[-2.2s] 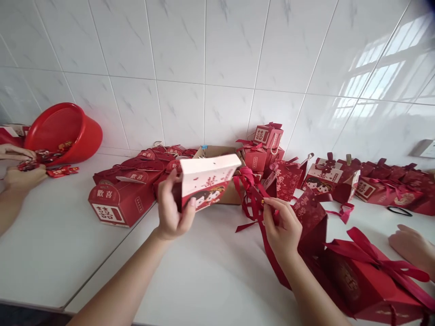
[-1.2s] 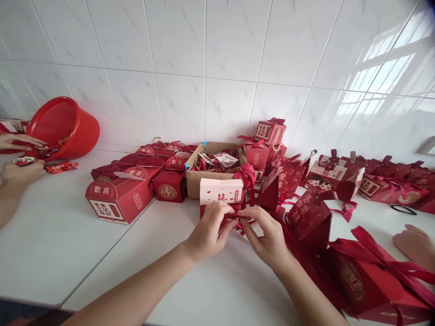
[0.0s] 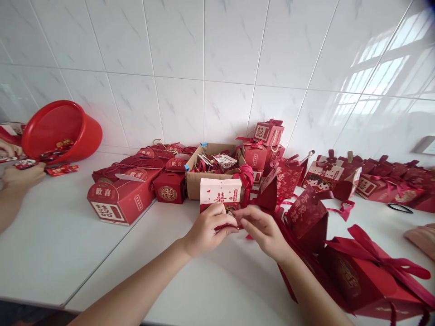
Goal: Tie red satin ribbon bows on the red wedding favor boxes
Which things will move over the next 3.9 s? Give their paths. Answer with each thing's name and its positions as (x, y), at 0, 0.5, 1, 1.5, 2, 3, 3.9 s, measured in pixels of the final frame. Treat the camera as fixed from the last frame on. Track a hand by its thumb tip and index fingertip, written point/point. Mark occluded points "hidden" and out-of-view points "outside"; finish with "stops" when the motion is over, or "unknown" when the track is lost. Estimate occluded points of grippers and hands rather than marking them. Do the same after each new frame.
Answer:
right hand: (244, 219)/(236, 217) (236, 227)/(232, 227) (236, 230)/(234, 226) (236, 227)/(236, 227) (236, 222)/(237, 218) (234, 226)/(236, 222) (236, 225)/(236, 224)

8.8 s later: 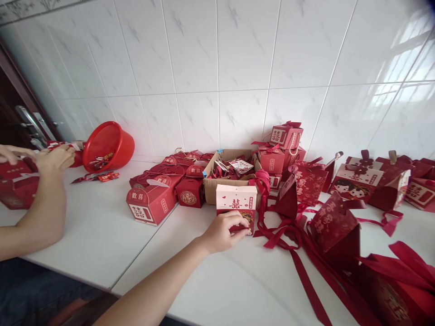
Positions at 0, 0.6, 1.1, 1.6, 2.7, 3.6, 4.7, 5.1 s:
red and white favor box with cartoon couple: (236, 208) (236, 208) (236, 208) (236, 208) (236, 208) (244, 219) (245, 233) (245, 233)
short dark red handle strap: (237, 229) (234, 222) (227, 216) (235, 218) (237, 235) (246, 226) (242, 236) (243, 236)
left hand: (249, 232)/(249, 232) (246, 222)/(245, 224) (241, 215)/(240, 215) (243, 217)/(244, 217) (240, 220)/(244, 225) (234, 206)/(226, 183) (239, 213)/(239, 210) (239, 214)/(239, 211)

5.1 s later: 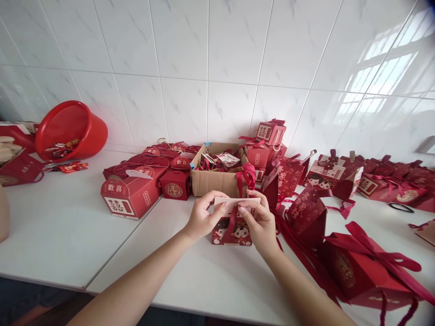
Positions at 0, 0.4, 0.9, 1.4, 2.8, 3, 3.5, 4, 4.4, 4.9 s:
red and white favor box with cartoon couple: (232, 222) (237, 224) (246, 214) (248, 214) (244, 215) (244, 214) (243, 215) (241, 216) stops
short dark red handle strap: (230, 225) (233, 225) (237, 207) (227, 193) (224, 203) (227, 206) (227, 206) (225, 208) stops
left hand: (227, 204)/(227, 201) (232, 208)/(231, 207) (238, 217)/(226, 195) (218, 191)/(213, 190) (228, 209)/(232, 200) (229, 208)/(234, 205) (230, 210)/(236, 207) (231, 208)/(236, 210) (230, 204)/(236, 207) (229, 209)/(236, 209)
right hand: (241, 208)/(239, 207) (242, 207)/(254, 195) (255, 197)/(265, 201) (253, 200)/(263, 202) (238, 217)/(244, 216) stops

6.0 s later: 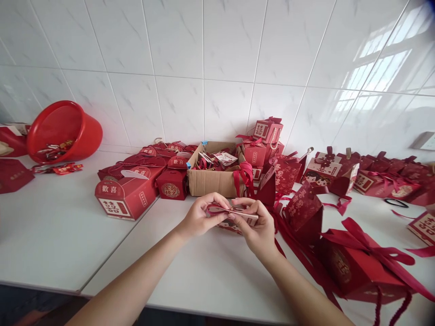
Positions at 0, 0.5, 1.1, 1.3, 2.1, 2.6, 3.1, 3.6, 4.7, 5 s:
red and white favor box with cartoon couple: (232, 218) (236, 218) (236, 219) (236, 219) (234, 218) (225, 216) (214, 215) (277, 176) (264, 185) (264, 184)
short dark red handle strap: (218, 209) (220, 209) (220, 210) (220, 209) (221, 207) (217, 195) (211, 187) (318, 172) (275, 168) (275, 169)
left hand: (230, 214)/(226, 211) (230, 214)/(227, 211) (230, 216)/(226, 212) (231, 215)/(221, 207) (227, 210)/(220, 204) (215, 195)/(214, 192) (198, 186)/(201, 172) (200, 186)/(200, 177) (218, 196)/(218, 189) (218, 197)/(216, 187)
right hand: (232, 216)/(244, 219) (232, 215)/(244, 219) (233, 216)/(244, 217) (233, 215)/(244, 216) (235, 211)/(245, 209) (225, 222)/(231, 202) (221, 236)/(221, 213) (260, 191)/(264, 189) (258, 195)/(269, 187) (253, 200)/(267, 184)

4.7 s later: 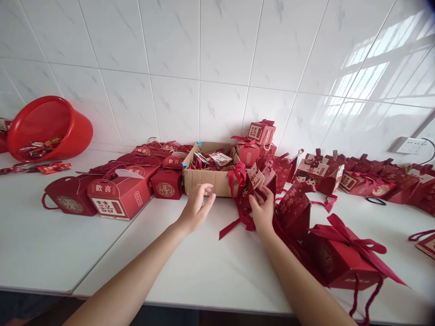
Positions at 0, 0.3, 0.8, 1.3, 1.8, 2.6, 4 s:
red gable box with white characters: (120, 195) (120, 195) (120, 195) (120, 195) (120, 195) (120, 195) (161, 240)
bunch of loose red satin ribbons: (245, 218) (245, 218) (263, 218) (265, 217) (269, 215) (271, 214) (276, 218)
left hand: (213, 195)/(213, 188) (213, 196)/(212, 186) (214, 196)/(212, 186) (214, 196)/(213, 187) (215, 197)/(213, 188) (215, 198)/(212, 188) (157, 222)/(146, 199)
right hand: (251, 194)/(262, 186) (247, 199)/(260, 183) (240, 207)/(244, 189) (239, 211)/(240, 193) (241, 205)/(251, 191) (245, 208)/(246, 202) (229, 218)/(225, 217)

